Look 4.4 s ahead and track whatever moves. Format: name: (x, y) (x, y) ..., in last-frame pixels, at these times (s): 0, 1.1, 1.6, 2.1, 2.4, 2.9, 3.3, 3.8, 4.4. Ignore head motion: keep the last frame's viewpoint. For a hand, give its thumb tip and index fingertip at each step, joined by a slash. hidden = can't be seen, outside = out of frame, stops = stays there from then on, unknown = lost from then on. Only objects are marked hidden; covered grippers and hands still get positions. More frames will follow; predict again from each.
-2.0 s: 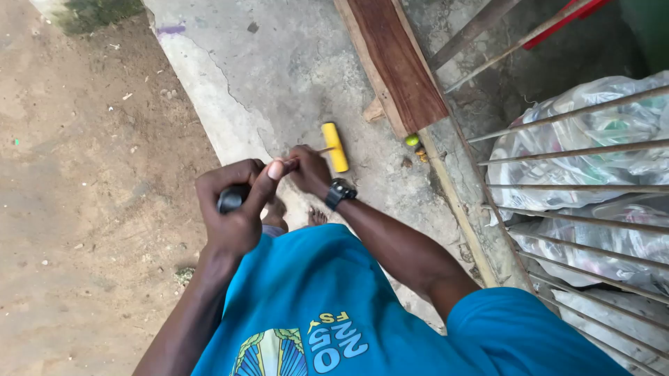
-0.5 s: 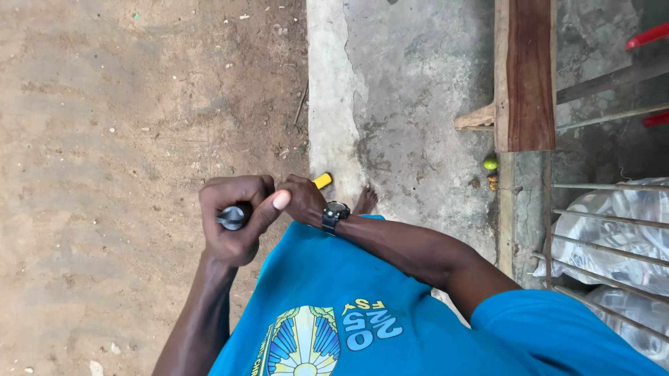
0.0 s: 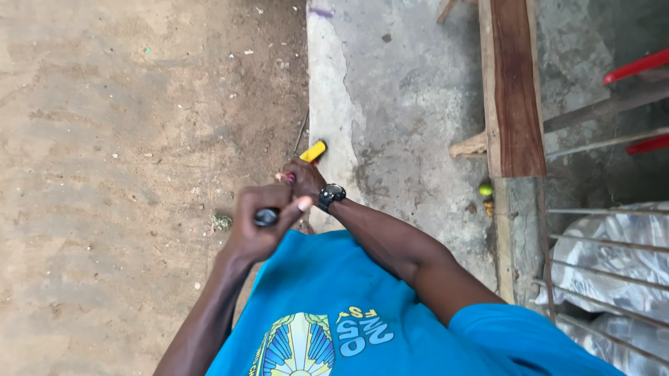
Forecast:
broom with yellow head and red-blue striped handle: (291, 179) (355, 169) (384, 162) (388, 166) (398, 173) (432, 158) (462, 144) (482, 11) outside
left hand: (304, 200)/(279, 219) (381, 182)/(344, 196) (393, 152)/(357, 173) (405, 167)/(373, 186) (427, 184)/(389, 197) (450, 167)/(452, 146) (477, 153)/(483, 132) (408, 73)/(408, 73) outside
right hand: (280, 176)/(289, 177) (343, 178)/(352, 161) (360, 195)/(363, 197) (384, 169)/(382, 154) (380, 183)/(376, 179) (427, 160)/(424, 144) (436, 150)/(433, 138) (482, 7)/(473, 1) outside

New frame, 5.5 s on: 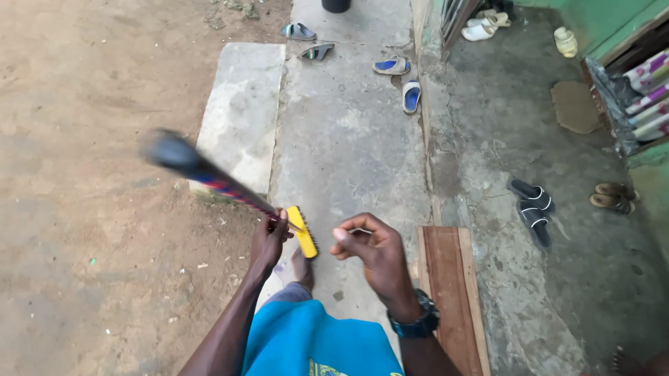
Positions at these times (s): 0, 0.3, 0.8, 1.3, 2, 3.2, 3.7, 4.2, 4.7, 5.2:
broom with yellow head and red-blue striped handle: (256, 204) (251, 145) (290, 49) (284, 4) outside outside outside outside outside outside
left hand: (288, 216)/(286, 219) (276, 154)/(284, 161) (309, 60)/(312, 72) (301, 5)/(300, 16) outside outside outside outside outside outside
right hand: (339, 234)/(339, 231) (407, 112)/(395, 120) unknown

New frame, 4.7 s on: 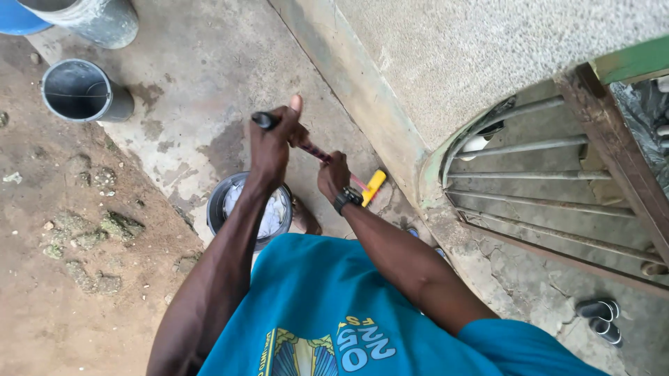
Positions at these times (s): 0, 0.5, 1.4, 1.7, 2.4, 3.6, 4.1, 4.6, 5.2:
broom with yellow head and red-blue striped handle: (319, 154) (201, 120) (214, 107) (259, 83) (143, 79) outside outside outside outside
left hand: (299, 100)/(293, 132) (116, 87)/(137, 112) (121, 65)/(152, 105) (202, 12)/(215, 46) outside/(138, 43) outside outside outside outside
right hand: (322, 160)/(330, 158) (227, 119)/(224, 115) (223, 116)/(237, 114) (273, 106)/(279, 104) (160, 110)/(160, 108) (125, 31)/(120, 21) (21, 131)/(20, 126) outside outside

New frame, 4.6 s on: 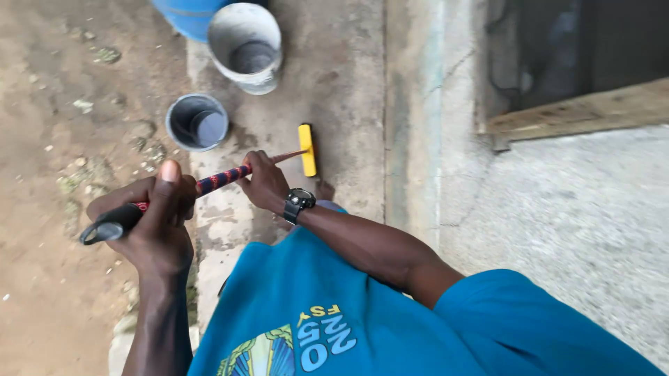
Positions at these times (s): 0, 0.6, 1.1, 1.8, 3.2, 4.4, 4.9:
broom with yellow head and red-blue striped handle: (235, 174) (340, 148) (307, 123) (227, 190) outside outside outside
left hand: (168, 164)/(180, 211) (340, 91)/(318, 126) (275, 79)/(284, 105) (294, 171)/(276, 204) outside outside outside
right hand: (234, 177)/(246, 169) (332, 158)/(340, 158) (306, 131)/(309, 125) (219, 208)/(220, 202) (307, 159)/(312, 164) (297, 183)/(306, 184) (317, 187)/(325, 192)

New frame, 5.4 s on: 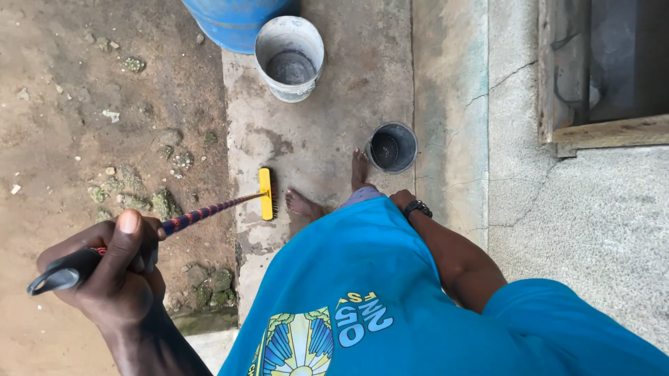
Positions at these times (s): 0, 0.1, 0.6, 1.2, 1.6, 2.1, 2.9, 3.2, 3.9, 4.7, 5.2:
broom with yellow head and red-blue striped handle: (197, 216) (201, 217) (234, 204) (269, 206) (340, 156) (429, 76) (387, 58) (353, 93) (270, 170) (181, 253) (183, 315)
left hand: (128, 217)/(140, 259) (129, 215)/(143, 261) (177, 197)/(177, 244) (185, 203)/(205, 236) (268, 130)/(278, 173) (451, 40)/(436, 73) (403, 31)/(406, 48) (368, 86)/(369, 103) (323, 125)/(308, 158) (245, 218)/(227, 249) (139, 338)/(157, 369)
right hand: (389, 198)/(394, 203) (391, 201)/(395, 204) (393, 197)/(395, 199) (390, 197)/(394, 199) (376, 173)/(380, 170) (401, 80)/(409, 85) (364, 76)/(365, 72) (336, 103)/(339, 103) (253, 171)/(238, 178) (173, 264)/(186, 262) (202, 305)/(189, 311)

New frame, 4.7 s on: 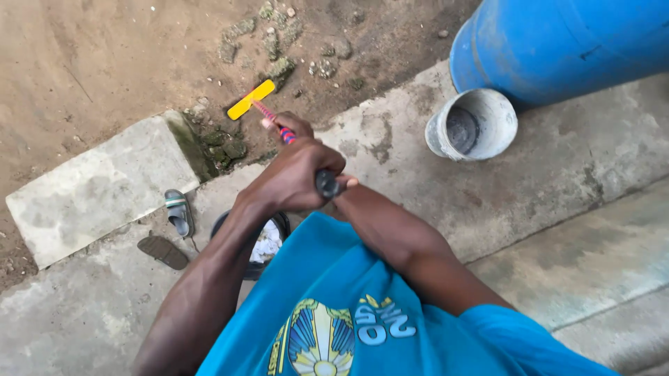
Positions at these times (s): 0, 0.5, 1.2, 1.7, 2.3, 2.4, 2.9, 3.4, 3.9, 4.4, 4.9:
broom with yellow head and red-blue striped handle: (285, 134) (233, 160) (328, 136) (403, 163) (352, 109) (358, 108) (394, 111) (353, 95) (374, 95) (404, 125) (365, 95)
left hand: (350, 184)/(317, 182) (219, 147)/(197, 172) (321, 152)/(288, 168) (406, 139)/(391, 163) (364, 129)/(338, 144) (377, 143)/(343, 152) (385, 134)/(377, 142) (355, 98)/(337, 115) (371, 105)/(340, 116) (397, 126)/(365, 132) (376, 99)/(352, 114)
right hand: (265, 125)/(269, 133) (237, 163)/(227, 155) (315, 130)/(326, 130) (401, 164)/(403, 164) (334, 111)/(344, 102) (339, 98)/(349, 101) (388, 115)/(390, 109) (329, 88)/(341, 98) (356, 88)/(364, 94) (399, 118)/(400, 120) (347, 91)/(354, 100)

